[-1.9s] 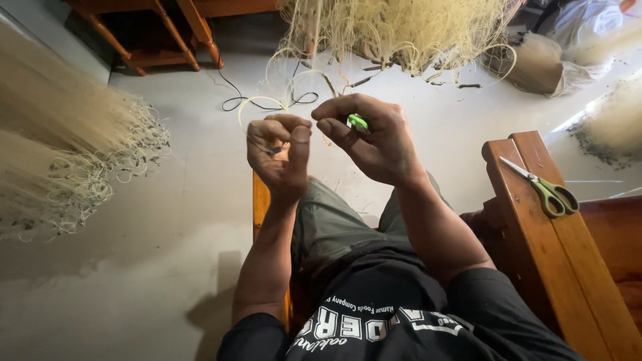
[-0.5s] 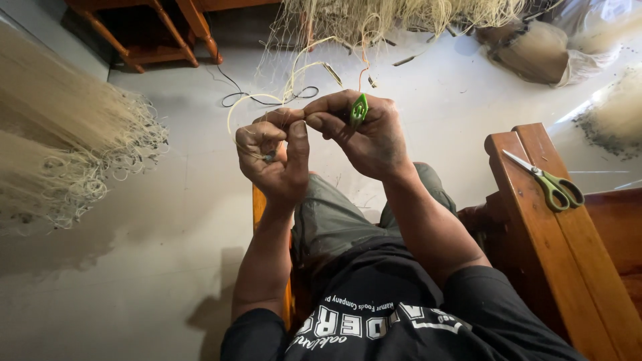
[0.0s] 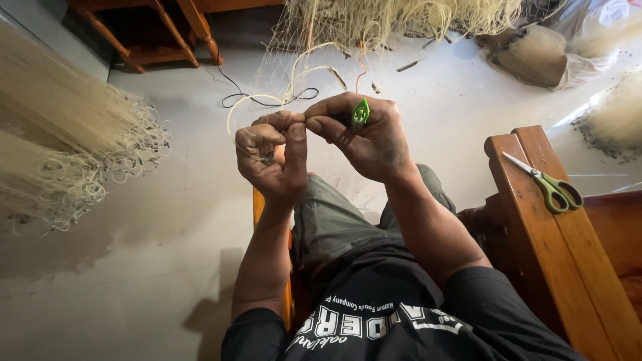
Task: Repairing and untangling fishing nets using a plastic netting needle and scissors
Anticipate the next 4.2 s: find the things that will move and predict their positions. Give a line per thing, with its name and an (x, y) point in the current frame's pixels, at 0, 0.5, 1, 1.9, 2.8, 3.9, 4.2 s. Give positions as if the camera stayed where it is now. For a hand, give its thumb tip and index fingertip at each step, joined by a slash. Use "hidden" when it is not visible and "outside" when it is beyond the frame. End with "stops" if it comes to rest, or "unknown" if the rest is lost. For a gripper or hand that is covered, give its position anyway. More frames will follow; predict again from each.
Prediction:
green plastic netting needle: (360, 113) (331, 110) (293, 119) (317, 131) (388, 135) (354, 239) (337, 131)
left hand: (297, 125)/(280, 144) (281, 123)/(260, 145) (299, 134)/(269, 143) (282, 114)/(258, 132) (288, 106)/(268, 126) (305, 124)/(263, 126) (263, 106)/(260, 124)
right hand: (306, 120)/(307, 113) (344, 108)/(322, 84) (298, 144)/(295, 82) (325, 136)/(314, 129) (377, 151)/(363, 142) (342, 235)/(345, 228) (355, 134)/(340, 121)

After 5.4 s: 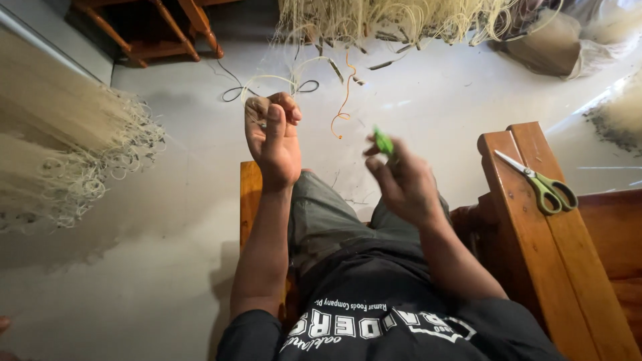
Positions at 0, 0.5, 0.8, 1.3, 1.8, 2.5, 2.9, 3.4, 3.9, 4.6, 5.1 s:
green plastic netting needle: (383, 142) (366, 221) (343, 230) (301, 107) (319, 144) (354, 180) (349, 174) (304, 116) (280, 117) (271, 171) (522, 146)
pale fishing net with weighted edge line: (371, 20) (374, 32) (363, 27) (364, 20) (380, 16) (372, 20) (364, 27) (334, 30) (320, 26) (353, 26) (351, 32)
left hand: (278, 107)/(274, 118) (301, 107)/(271, 133) (308, 135)/(272, 143) (262, 112)/(258, 130) (297, 106)/(292, 114) (292, 93)/(273, 112) (256, 109)/(246, 115) (212, 143)/(214, 150) (206, 153)/(233, 155) (272, 139)/(284, 133) (277, 132)/(264, 144)
right hand: (369, 164)/(371, 143) (334, 207)/(323, 210) (347, 243)/(323, 209) (311, 102)/(313, 97) (328, 144)/(310, 119) (341, 184)/(333, 178) (335, 174)/(322, 162) (318, 110)/(313, 89) (284, 109)/(292, 94) (282, 150)/(278, 151) (542, 85)/(627, 143)

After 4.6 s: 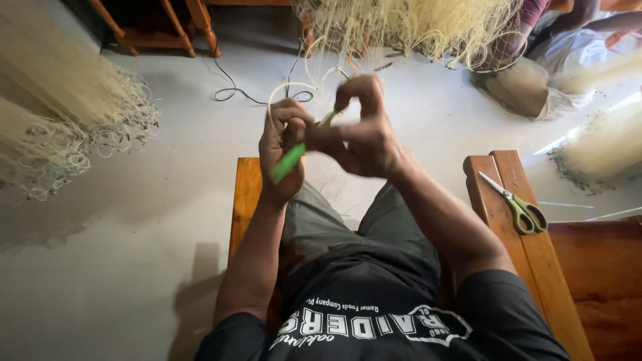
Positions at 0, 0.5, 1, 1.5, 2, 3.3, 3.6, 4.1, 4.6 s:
green plastic netting needle: (298, 152) (525, 155) (350, 112) (316, 97) (423, 69) (349, 59) (367, 88) (340, 114) (328, 110)
pale fishing net with weighted edge line: (391, 28) (388, 34) (383, 39) (388, 31) (381, 37) (413, 59) (398, 55) (391, 49) (390, 42)
left hand: (298, 124)/(307, 121) (303, 119)/(288, 129) (265, 105)/(281, 118) (275, 102)/(287, 114) (272, 106)/(287, 119) (280, 121)/(288, 142) (304, 129)/(297, 144) (281, 116)/(285, 138) (289, 115)/(290, 129)
right hand: (311, 134)/(307, 135) (546, 103)/(614, 157) (362, 99)/(356, 107) (318, 96)/(312, 85) (411, 119)/(403, 109) (321, 60)/(307, 61) (333, 93)/(317, 92) (348, 116)/(348, 96) (325, 115)/(333, 87)

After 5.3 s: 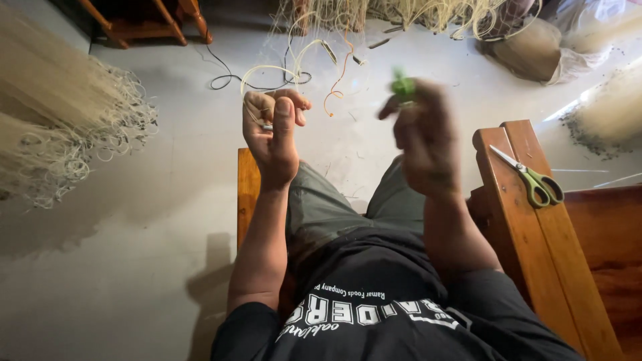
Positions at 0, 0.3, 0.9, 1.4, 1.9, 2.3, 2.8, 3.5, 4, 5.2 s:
green plastic netting needle: (402, 87) (368, 153) (389, 177) (329, 104) (306, 112) (468, 153) (371, 159) (412, 157) (330, 143) (265, 151)
green-handled scissors: (530, 178) (530, 178) (530, 178) (530, 178) (530, 178) (530, 178) (530, 178) (530, 178) (530, 178) (516, 176)
pale fishing net with weighted edge line: (381, 14) (377, 22) (391, 27) (388, 18) (391, 14) (388, 16) (387, 21) (396, 23) (404, 17) (360, 8)
left hand: (286, 100)/(283, 121) (292, 104)/(274, 125) (312, 109)/(280, 126) (279, 101)/(276, 127) (296, 110)/(289, 126) (305, 104)/(308, 125) (302, 107)/(294, 131) (328, 114)/(296, 133) (328, 135)/(320, 138) (200, 113)/(223, 125)
right hand: (403, 113)/(400, 91) (353, 166)/(349, 153) (356, 179)/(342, 173) (339, 103)/(343, 96) (319, 117)/(320, 87) (450, 135)/(432, 125) (353, 169)/(349, 154) (380, 157)/(367, 150) (344, 151)/(326, 131) (536, 201)/(534, 183)

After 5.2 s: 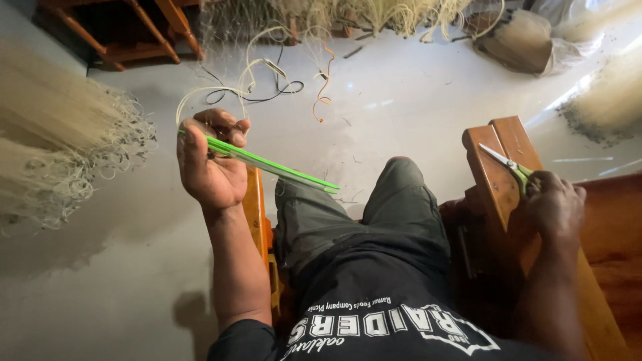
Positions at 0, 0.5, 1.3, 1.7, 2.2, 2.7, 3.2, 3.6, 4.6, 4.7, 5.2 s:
green plastic netting needle: (259, 160) (278, 163) (322, 169) (321, 171) (275, 153) (282, 155) (313, 140) (348, 120) (397, 140) (397, 141) (401, 145)
green-handled scissors: (516, 169) (483, 136) (361, 127) (372, 125) (500, 158) (500, 170) (517, 172) stops
pale fishing net with weighted edge line: (341, 16) (340, 22) (375, 21) (375, 20) (356, 14) (359, 13) (374, 14) (365, 17) (375, 22) (373, 21) (367, 25)
left hand: (192, 128)/(216, 138) (215, 131)/(240, 137) (270, 135)/(289, 144) (265, 132)/(287, 144) (201, 125)/(220, 132) (226, 141)/(239, 136) (255, 144)/(278, 143) (205, 159)/(232, 141) (354, 149)/(335, 115) (351, 145)/(339, 119) (336, 146)/(340, 119)
right hand: (538, 193)/(535, 175) (486, 165)/(490, 138) (378, 130)/(367, 105) (389, 129)/(380, 104) (512, 175)/(511, 161) (494, 174)/(499, 150) (327, 157)/(330, 135) (320, 147)/(304, 115) (344, 133)/(354, 122) (343, 135)/(353, 124) (341, 139)/(348, 133)

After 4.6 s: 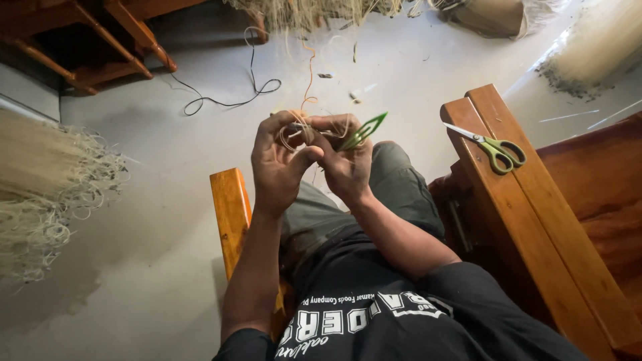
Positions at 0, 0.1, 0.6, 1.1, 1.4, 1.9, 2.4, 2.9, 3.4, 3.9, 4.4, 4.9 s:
green plastic netting needle: (361, 133) (362, 134) (367, 137) (350, 154) (370, 133) (393, 114) (371, 134) (355, 157) (454, 111) (506, 152) (491, 149) (393, 154)
green-handled scissors: (488, 145) (488, 145) (488, 145) (488, 145) (488, 145) (488, 145) (488, 145) (488, 145) (483, 146) (481, 146) (473, 145) (358, 145)
pale fishing net with weighted edge line: (316, 14) (314, 13) (308, 19) (298, 26) (307, 21) (310, 16) (300, 12) (282, 14) (274, 25) (283, 34) (288, 37) (289, 35)
left hand: (318, 149)/(294, 116) (314, 145)/(298, 121) (296, 150)/(297, 121) (314, 151)/(306, 140) (232, 115)/(254, 83) (255, 133)/(257, 93) (305, 136)/(205, 98) (308, 127)/(190, 104) (270, 121)/(183, 106) (255, 132)/(174, 107) (252, 130)/(163, 110) (253, 133)/(158, 114)
right hand: (305, 134)/(314, 121) (306, 135)/(315, 123) (305, 140)/(312, 132) (300, 157)/(309, 146) (311, 135)/(315, 129) (342, 118)/(340, 126) (329, 138)/(331, 144) (319, 158)/(321, 157) (439, 124)/(448, 121) (507, 169)/(510, 154) (478, 170)/(486, 159) (386, 172)/(366, 130)

